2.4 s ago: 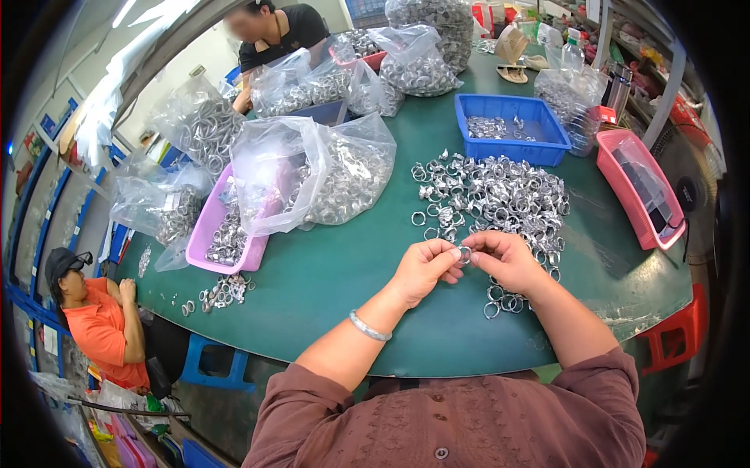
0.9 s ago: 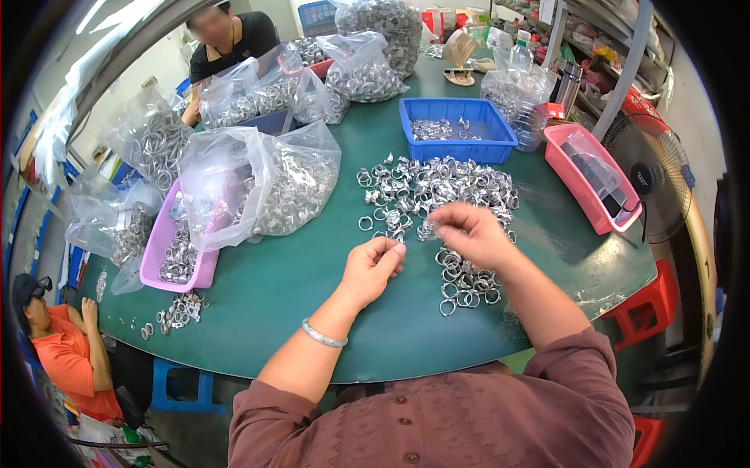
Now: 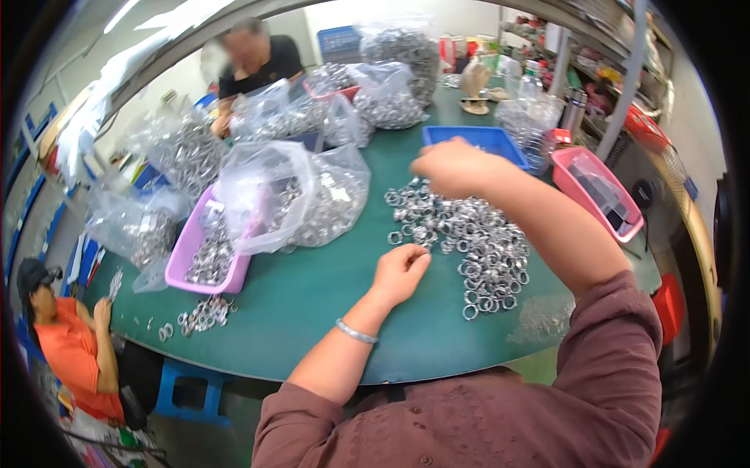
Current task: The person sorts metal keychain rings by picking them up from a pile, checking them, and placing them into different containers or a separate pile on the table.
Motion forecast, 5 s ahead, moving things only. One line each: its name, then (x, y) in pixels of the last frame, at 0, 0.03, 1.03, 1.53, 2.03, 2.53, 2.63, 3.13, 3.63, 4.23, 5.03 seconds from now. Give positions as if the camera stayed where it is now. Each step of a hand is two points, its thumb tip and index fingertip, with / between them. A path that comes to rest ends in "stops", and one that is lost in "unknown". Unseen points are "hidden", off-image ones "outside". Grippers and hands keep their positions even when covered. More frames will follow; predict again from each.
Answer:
left hand: (427, 257)/(425, 255) (423, 258)/(422, 254) (424, 256)/(422, 253) (426, 257)/(425, 256) (424, 258)/(422, 256) (416, 258)/(415, 257) (429, 259)/(427, 258) (422, 258)/(421, 257) (422, 256)/(420, 257) (418, 257)/(418, 256) (402, 248)/(399, 240)
right hand: (441, 185)/(431, 175) (431, 199)/(421, 189) (348, 424)/(332, 408) (352, 422)/(339, 402) (384, 393)/(383, 374) (318, 404)/(305, 393) (327, 398)/(317, 384) (378, 434)/(366, 424) (470, 239)/(460, 232) (405, 428)/(388, 417) (407, 194)/(400, 180)

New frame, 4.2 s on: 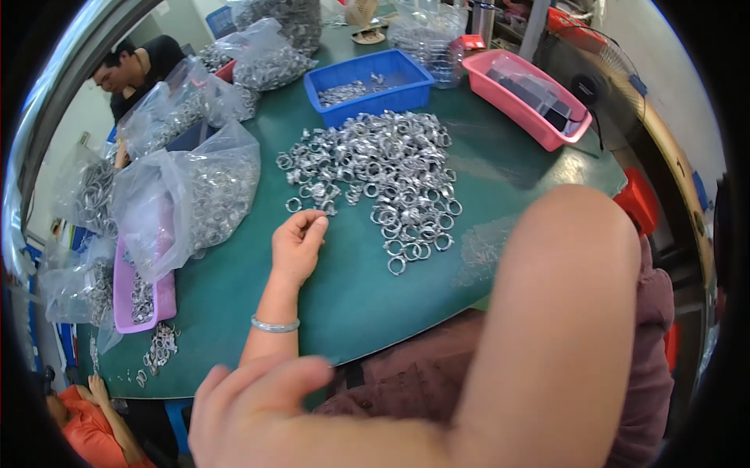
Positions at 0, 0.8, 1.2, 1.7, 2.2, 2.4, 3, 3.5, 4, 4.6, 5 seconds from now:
silver keychain ring: hidden hidden hidden hidden hidden (312, 200) (337, 216) (339, 221) (325, 216) (312, 212) (309, 231)
left hand: (323, 219)/(325, 217) (304, 214)/(299, 206) (313, 223)/(301, 205) (303, 224)/(302, 223) (295, 219)/(294, 210) (298, 208)/(301, 201) (341, 229)/(327, 212) (347, 233)/(329, 216) (310, 214)/(331, 206) (296, 211)/(324, 205) (295, 218)/(314, 201)
right hand: (302, 452)/(280, 442) (295, 153)/(286, 140) (294, 172)/(289, 160) (330, 204)/(315, 206) (320, 211)/(313, 205) (321, 198)/(316, 193) (350, 218)/(339, 208) (352, 219)/(337, 215) (355, 214)/(346, 203) (362, 231)/(353, 228) (356, 215)/(345, 202)

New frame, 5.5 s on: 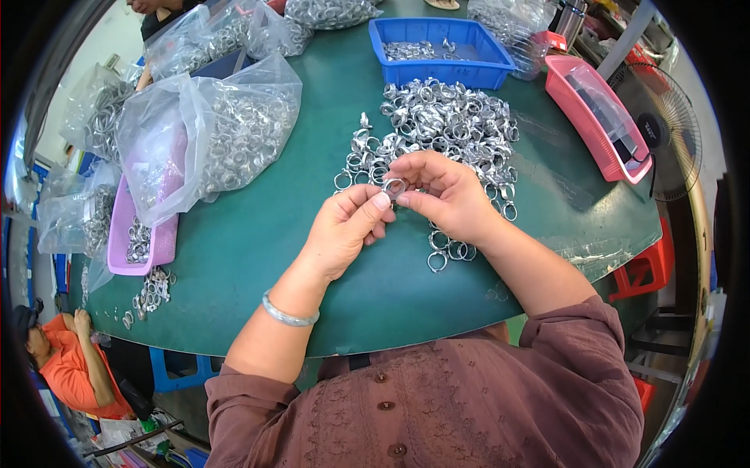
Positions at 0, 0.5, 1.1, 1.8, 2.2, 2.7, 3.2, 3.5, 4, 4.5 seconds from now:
silver keychain ring: (394, 188) (391, 189) (393, 190) (347, 171) (356, 179) (359, 184) (351, 201) hidden hidden hidden
silver keychain ring: hidden hidden hidden hidden hidden (396, 183) (400, 178) (392, 189) (388, 195) (365, 175)
left hand: (381, 195)/(388, 197) (385, 205)/(381, 186) (388, 208)/(382, 174) (330, 171)/(359, 161) (337, 180)/(366, 164) (341, 184)/(365, 163) (379, 199)/(375, 167) (392, 211)/(383, 168) (388, 207)/(387, 174) (360, 191)/(364, 154)
right hand: (403, 198)/(393, 167) (401, 202)/(388, 177) (404, 202)/(390, 176) (403, 215)/(399, 211) (406, 218)/(401, 211) (406, 192)/(408, 188) (417, 169)/(407, 172) (406, 177)/(402, 184) (400, 190)/(397, 187) (417, 184)/(406, 165)

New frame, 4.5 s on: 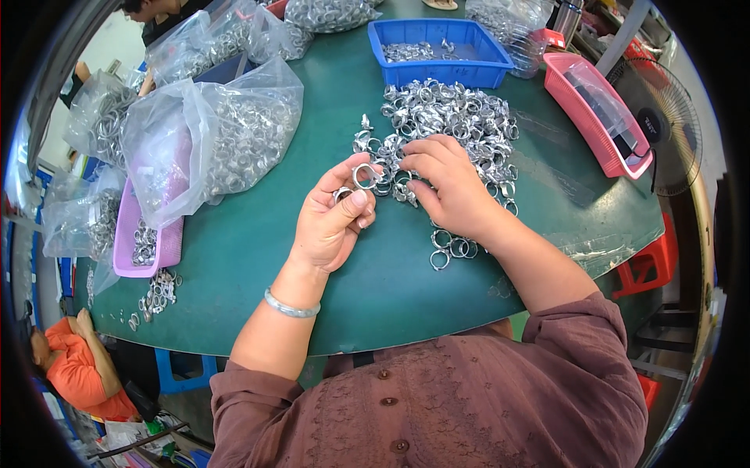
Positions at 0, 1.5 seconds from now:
left hand: (361, 191)/(364, 154) (374, 193)/(376, 176)

